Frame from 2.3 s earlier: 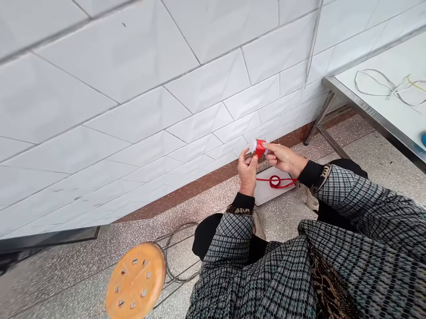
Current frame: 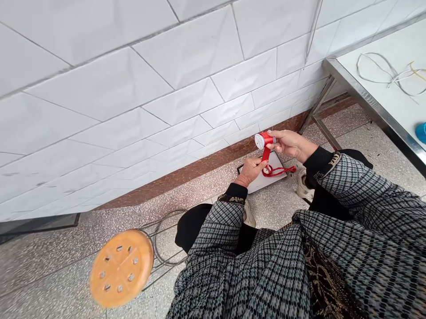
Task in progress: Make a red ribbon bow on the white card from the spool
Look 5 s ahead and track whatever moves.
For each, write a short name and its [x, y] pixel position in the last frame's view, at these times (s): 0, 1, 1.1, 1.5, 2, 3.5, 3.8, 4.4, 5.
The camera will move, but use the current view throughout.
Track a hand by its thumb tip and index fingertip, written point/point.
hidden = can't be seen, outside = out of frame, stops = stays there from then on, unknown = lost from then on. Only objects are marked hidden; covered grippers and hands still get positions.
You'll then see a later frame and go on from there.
white spool of red ribbon: [264, 140] [265, 144] [264, 145] [265, 144] [268, 140] [267, 160] [265, 155] [244, 144] [200, 164]
left hand: [270, 161]/[265, 170] [266, 159]/[270, 167] [262, 156]/[266, 164] [263, 155]/[262, 167] [278, 171]/[269, 180] [257, 152]/[259, 147] [260, 152]/[262, 148] [249, 148]/[245, 143] [195, 160]/[200, 161]
right hand: [267, 134]/[265, 135] [267, 138]/[265, 139] [267, 138]/[264, 140] [267, 139]/[265, 140] [271, 134]/[268, 136] [264, 154]/[269, 161] [263, 150]/[267, 157] unknown

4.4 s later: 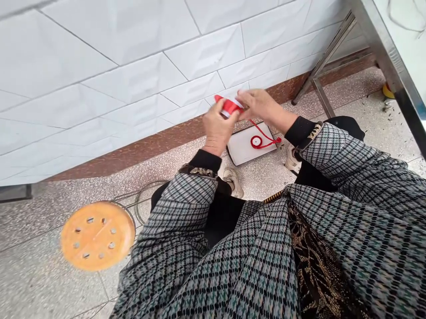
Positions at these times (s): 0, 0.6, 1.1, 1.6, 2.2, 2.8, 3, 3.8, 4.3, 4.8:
white spool of red ribbon: [230, 107] [169, 125] [170, 122] [170, 121] [174, 122] [175, 122] [175, 122] [209, 135] [253, 151] [259, 155]
left hand: [235, 112]/[231, 106] [161, 120]/[169, 122] [163, 117]/[165, 118] [162, 115]/[170, 118] [167, 114]/[173, 118] [168, 114]/[176, 118] [167, 114]/[176, 119] [208, 131]/[211, 138] [254, 152]/[252, 148] [259, 159]/[259, 154]

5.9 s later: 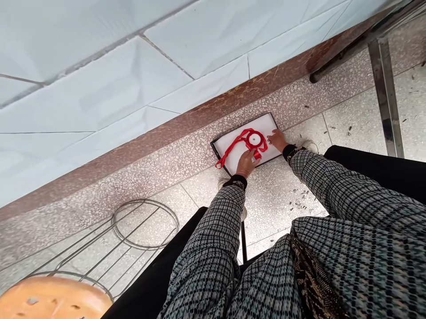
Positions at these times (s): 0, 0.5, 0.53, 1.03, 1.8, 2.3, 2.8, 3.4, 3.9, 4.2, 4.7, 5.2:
white spool of red ribbon: [257, 155] [260, 147] [261, 146] [261, 150] [261, 150] [256, 145] [249, 138] [241, 161] [247, 166] [263, 145] [297, 98] [296, 132]

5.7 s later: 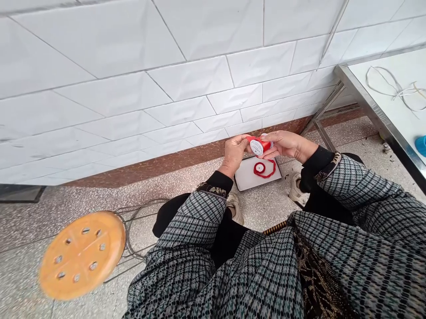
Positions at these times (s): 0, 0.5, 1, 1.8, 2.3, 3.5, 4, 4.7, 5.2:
white spool of red ribbon: [260, 146] [259, 150] [260, 146] [255, 143] [262, 139] [255, 136] [258, 135] [265, 137] [265, 142]
left hand: [252, 137]/[253, 139] [254, 144]/[255, 144] [262, 149]/[259, 138] [249, 138]/[251, 137] [259, 145]/[256, 147] [256, 144]/[249, 150] [261, 144]/[255, 149] [261, 148]/[252, 151] [263, 156]/[254, 155]
right hand: [256, 139]/[256, 142] [252, 147]/[258, 149] [257, 144]/[259, 146] [252, 145]/[254, 145] [263, 133]/[258, 134] [258, 133]/[255, 133] [259, 131]/[255, 129] [268, 133]/[265, 131] [266, 136]/[263, 136]

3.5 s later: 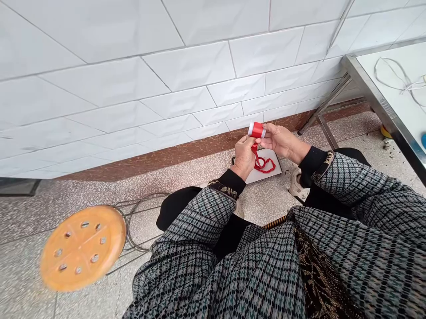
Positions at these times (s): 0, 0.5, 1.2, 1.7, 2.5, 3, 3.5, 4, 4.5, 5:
white spool of red ribbon: [257, 130] [260, 130] [267, 132] [267, 137] [264, 146] [264, 131] [265, 132] [266, 133] [268, 133] [266, 139]
left hand: [257, 138]/[250, 144] [262, 138]/[257, 143] [263, 142]/[254, 146] [264, 151]/[256, 150] [263, 156]/[265, 140] [267, 139]/[261, 137] [273, 147]/[271, 148] [269, 149]/[263, 155] [265, 146]/[260, 152] [266, 148]/[260, 130]
right hand: [260, 127]/[257, 127] [261, 125]/[257, 123] [270, 127]/[267, 126] [268, 131]/[265, 131] [265, 140]/[267, 141] [265, 128]/[268, 129] [268, 130]/[268, 129] [268, 131]/[269, 130] [271, 130]/[272, 128] [267, 134]/[270, 133]

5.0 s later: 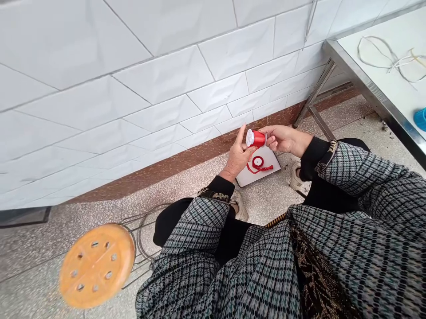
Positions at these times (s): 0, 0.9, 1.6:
white spool of red ribbon: [256, 138] [246, 133] [249, 130]
left hand: [258, 148]/[249, 130] [253, 137]/[247, 137] [255, 134]/[251, 134]
right hand: [257, 133]/[259, 132] [250, 129]/[251, 136] [245, 128]/[250, 134]

